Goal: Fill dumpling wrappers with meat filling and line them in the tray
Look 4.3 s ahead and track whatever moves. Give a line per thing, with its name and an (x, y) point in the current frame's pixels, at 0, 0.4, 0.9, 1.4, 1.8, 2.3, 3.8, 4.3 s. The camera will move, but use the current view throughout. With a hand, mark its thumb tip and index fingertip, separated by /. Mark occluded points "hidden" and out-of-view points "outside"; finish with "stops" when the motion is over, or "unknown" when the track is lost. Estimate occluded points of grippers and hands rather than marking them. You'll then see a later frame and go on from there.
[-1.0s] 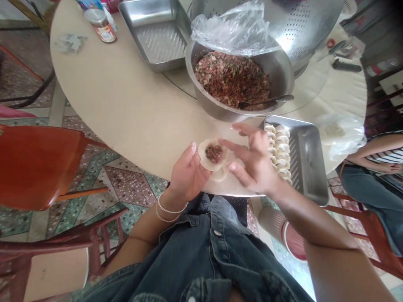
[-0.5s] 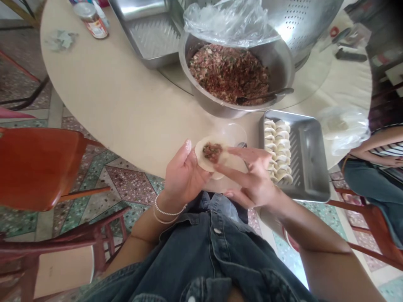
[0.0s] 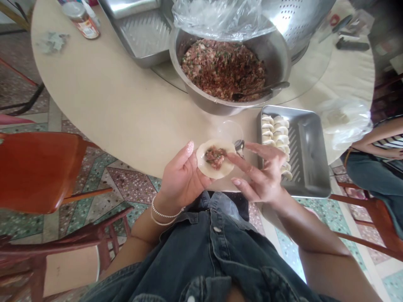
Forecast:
meat dumpling in round wrapper: (215, 158) (223, 164) (226, 172) (228, 156) (233, 161) (230, 155) (229, 166) (228, 170)
left hand: (195, 141)/(227, 137) (203, 145)/(233, 144) (214, 161)/(241, 158) (217, 154)/(238, 141) (221, 157)/(236, 144) (242, 177)/(232, 137) (225, 165)/(232, 157) (235, 166)/(226, 148)
right hand: (231, 181)/(228, 158) (230, 178)/(226, 180) (229, 172)/(229, 164) (238, 159)/(233, 149) (236, 161)/(236, 148) (231, 159)/(229, 145) (215, 206)/(239, 148) (211, 196)/(227, 155)

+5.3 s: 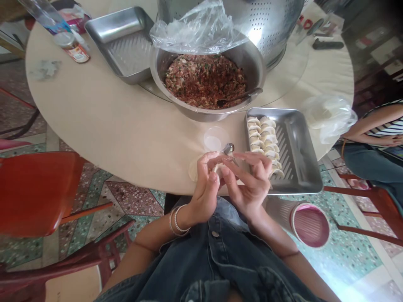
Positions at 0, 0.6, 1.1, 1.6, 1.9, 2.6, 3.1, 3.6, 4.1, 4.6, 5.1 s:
meat dumpling in round wrapper: (219, 170) (248, 172) (273, 196) (288, 171) (305, 169) (274, 177) stops
meat dumpling in round wrapper: (194, 170) (194, 170) (194, 170) (194, 170) (194, 170) (194, 170) (203, 169) (196, 168) (198, 169) (192, 160) (193, 161)
long metal filling spoon: (241, 97) (241, 97) (241, 97) (241, 97) (241, 97) (241, 97) (241, 97) (241, 97) (241, 97) (233, 96) (244, 65)
left hand: (212, 170)/(216, 155) (249, 162)/(256, 159) (252, 180)/(265, 176) (196, 166)/(190, 154) (198, 166)/(190, 153) (199, 166)/(195, 154) (197, 168)/(197, 161) (192, 171)/(196, 169) (193, 170)/(199, 161) (176, 149)/(189, 147) (180, 150)/(192, 148)
right hand: (225, 172)/(223, 163) (247, 181)/(251, 165) (274, 195)/(271, 185) (290, 167)/(285, 168) (308, 167)/(303, 165) (278, 177)/(271, 175) (223, 183)/(218, 171) (202, 169)/(201, 164) (237, 155)/(232, 143) (239, 88)/(235, 92) (256, 43)/(252, 68)

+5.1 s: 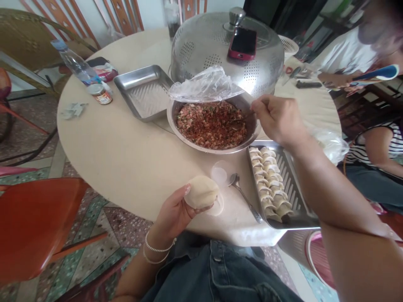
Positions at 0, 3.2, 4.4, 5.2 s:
meat dumpling in round wrapper: (201, 192) (209, 180) (198, 185) (194, 186)
long metal filling spoon: (246, 116) (269, 138) (243, 141) (243, 141)
left hand: (191, 185)/(203, 183) (194, 171)/(212, 166) (184, 179)/(199, 168) (180, 179)/(196, 175)
right hand: (254, 103)/(252, 117) (295, 146)/(267, 142) (219, 222)/(215, 181) (212, 183)/(220, 179)

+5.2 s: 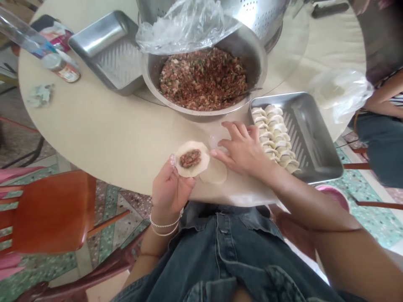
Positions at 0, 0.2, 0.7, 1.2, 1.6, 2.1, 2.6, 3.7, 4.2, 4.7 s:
meat dumpling in round wrapper: (191, 159) (193, 158) (195, 162) (195, 160) (195, 159) (210, 165) (214, 168) (213, 156) (215, 161) (216, 161)
left hand: (174, 154)/(190, 146) (175, 153)/(193, 146) (173, 155)/(196, 149) (168, 156)/(196, 146) (161, 155)/(197, 145) (177, 152)/(214, 148) (189, 156)/(218, 150) (192, 171)/(213, 142) (201, 170)/(219, 151) (226, 182)/(215, 145)
right hand: (211, 152)/(220, 148) (217, 156)/(213, 142) (215, 154)/(214, 148) (196, 204)/(187, 163) (207, 199)/(198, 175) (228, 192)/(217, 179) (224, 182)/(219, 182) (225, 158)/(225, 154) (221, 163)/(225, 158) (226, 160)/(226, 157)

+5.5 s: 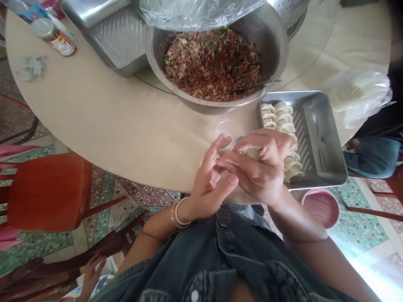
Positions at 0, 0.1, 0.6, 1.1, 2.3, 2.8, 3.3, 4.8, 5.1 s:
meat dumpling in round wrapper: (220, 159) (220, 160) (221, 162) (216, 175) (215, 161) (221, 164) (230, 169) (318, 147) (300, 105)
left hand: (237, 178)/(224, 137) (236, 176)/(229, 140) (232, 176)/(233, 144) (231, 176)/(239, 159) (211, 152)/(222, 144) (221, 158)/(228, 160) (222, 159)/(240, 149) (192, 157)/(192, 145) (205, 163)/(202, 151)
right hand: (224, 162)/(221, 156) (225, 163)/(222, 157) (228, 161)/(220, 158) (216, 175)/(216, 172) (210, 201)/(228, 143) (221, 182)/(233, 144) (236, 166)/(234, 154) (328, 145)/(318, 141) (308, 102)/(300, 103)

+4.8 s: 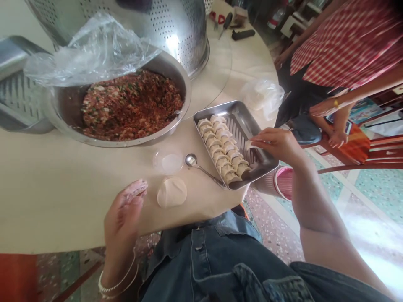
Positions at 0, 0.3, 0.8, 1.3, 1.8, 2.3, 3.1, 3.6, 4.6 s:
meat dumpling in round wrapper: (249, 145) (230, 114) (227, 116) stops
round dumpling wrapper: (172, 193) (172, 193) (172, 193) (172, 193) (172, 194) (173, 193) (162, 198) (147, 214) (138, 199)
long metal filling spoon: (165, 123) (165, 123) (165, 123) (165, 123) (165, 123) (165, 123) (165, 123) (165, 123) (155, 96)
left hand: (141, 196)/(141, 182) (163, 193)/(159, 182) (162, 194)/(160, 183) (165, 193)/(164, 187) (161, 197)/(165, 192) (165, 192)/(167, 188) (162, 214)/(172, 222) (133, 208)/(155, 196) (122, 196)/(138, 180)
right hand: (254, 142)/(249, 140) (233, 111)/(229, 112) (228, 114)/(225, 115) (192, 206)/(184, 195) (178, 190)/(175, 183) (177, 190)/(174, 181) (175, 203)/(172, 205) (178, 237)/(156, 238) (150, 82)/(160, 92)

